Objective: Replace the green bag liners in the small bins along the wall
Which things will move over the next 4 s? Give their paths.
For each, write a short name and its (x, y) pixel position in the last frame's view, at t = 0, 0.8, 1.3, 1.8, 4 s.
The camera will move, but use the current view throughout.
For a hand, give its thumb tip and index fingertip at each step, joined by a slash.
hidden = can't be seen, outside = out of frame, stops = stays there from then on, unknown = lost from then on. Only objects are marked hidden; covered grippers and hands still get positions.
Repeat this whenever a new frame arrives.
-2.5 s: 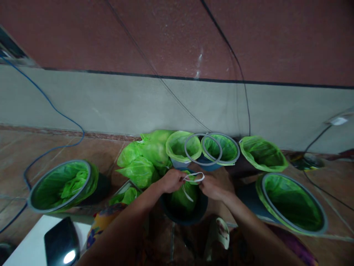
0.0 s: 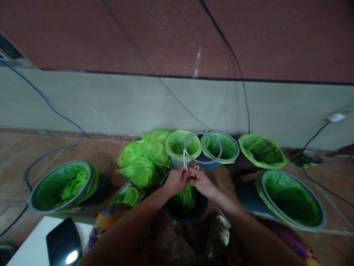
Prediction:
left hand: (187, 173)/(188, 174) (185, 169)/(185, 178) (187, 181)/(187, 174) (186, 181)/(190, 180) (182, 175)/(184, 179)
right hand: (186, 182)/(185, 178) (188, 178)/(185, 182) (189, 185)/(189, 180) (188, 181)/(190, 178) (186, 192)/(181, 170)

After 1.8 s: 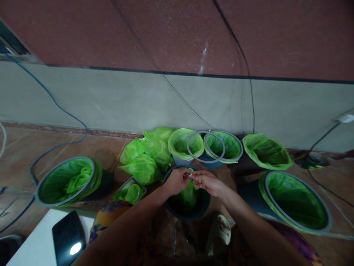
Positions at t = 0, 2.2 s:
right hand: (190, 179)/(192, 176) (188, 190)/(183, 168)

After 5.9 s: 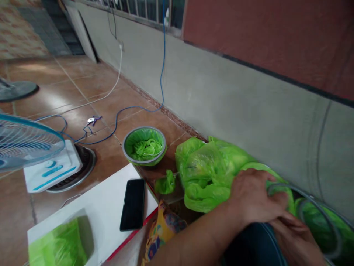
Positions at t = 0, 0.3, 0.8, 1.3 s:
empty green bag liner: (216, 194) (302, 243) outside outside
left hand: (290, 197)/(280, 183) (314, 247)/(320, 237) (269, 205)/(282, 204) (290, 225)/(305, 225)
right hand: (262, 212)/(255, 204) outside outside outside

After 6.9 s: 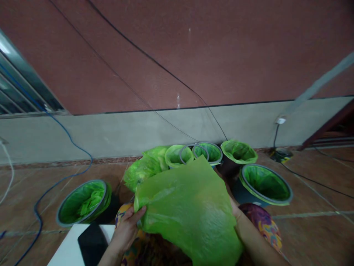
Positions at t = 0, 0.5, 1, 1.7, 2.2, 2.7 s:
empty green bag liner: (191, 211) (196, 208) (193, 215) (192, 212) (209, 197) (208, 182)
left hand: (148, 209)/(149, 204) (154, 205)/(154, 201) (156, 204)/(155, 201) (150, 204)/(150, 202) (156, 187)/(151, 179) (164, 195)/(164, 178)
right hand: (215, 188)/(204, 196) (219, 183)/(210, 177) unknown

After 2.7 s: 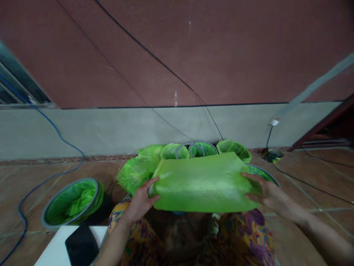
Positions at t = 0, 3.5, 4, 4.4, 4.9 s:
empty green bag liner: (204, 183) (273, 254) (208, 199) (171, 191) (182, 196)
left hand: (158, 196)/(159, 179) (222, 244)/(221, 231) (171, 194)/(170, 191) (155, 191)/(161, 188) (184, 188)/(184, 193)

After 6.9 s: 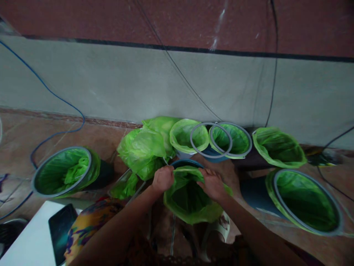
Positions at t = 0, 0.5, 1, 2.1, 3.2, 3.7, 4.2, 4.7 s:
left hand: (171, 173)/(173, 173) (177, 176)/(181, 167) (180, 175)/(182, 174) (168, 169)/(168, 172) (166, 168)/(167, 170) (174, 170)/(173, 172) (168, 166)/(168, 168) (174, 170)/(176, 169)
right hand: (202, 182)/(199, 169) (194, 174)/(191, 176) (198, 174)/(192, 171) (219, 173)/(219, 177) (220, 177)/(223, 179) (201, 174)/(200, 176) unknown

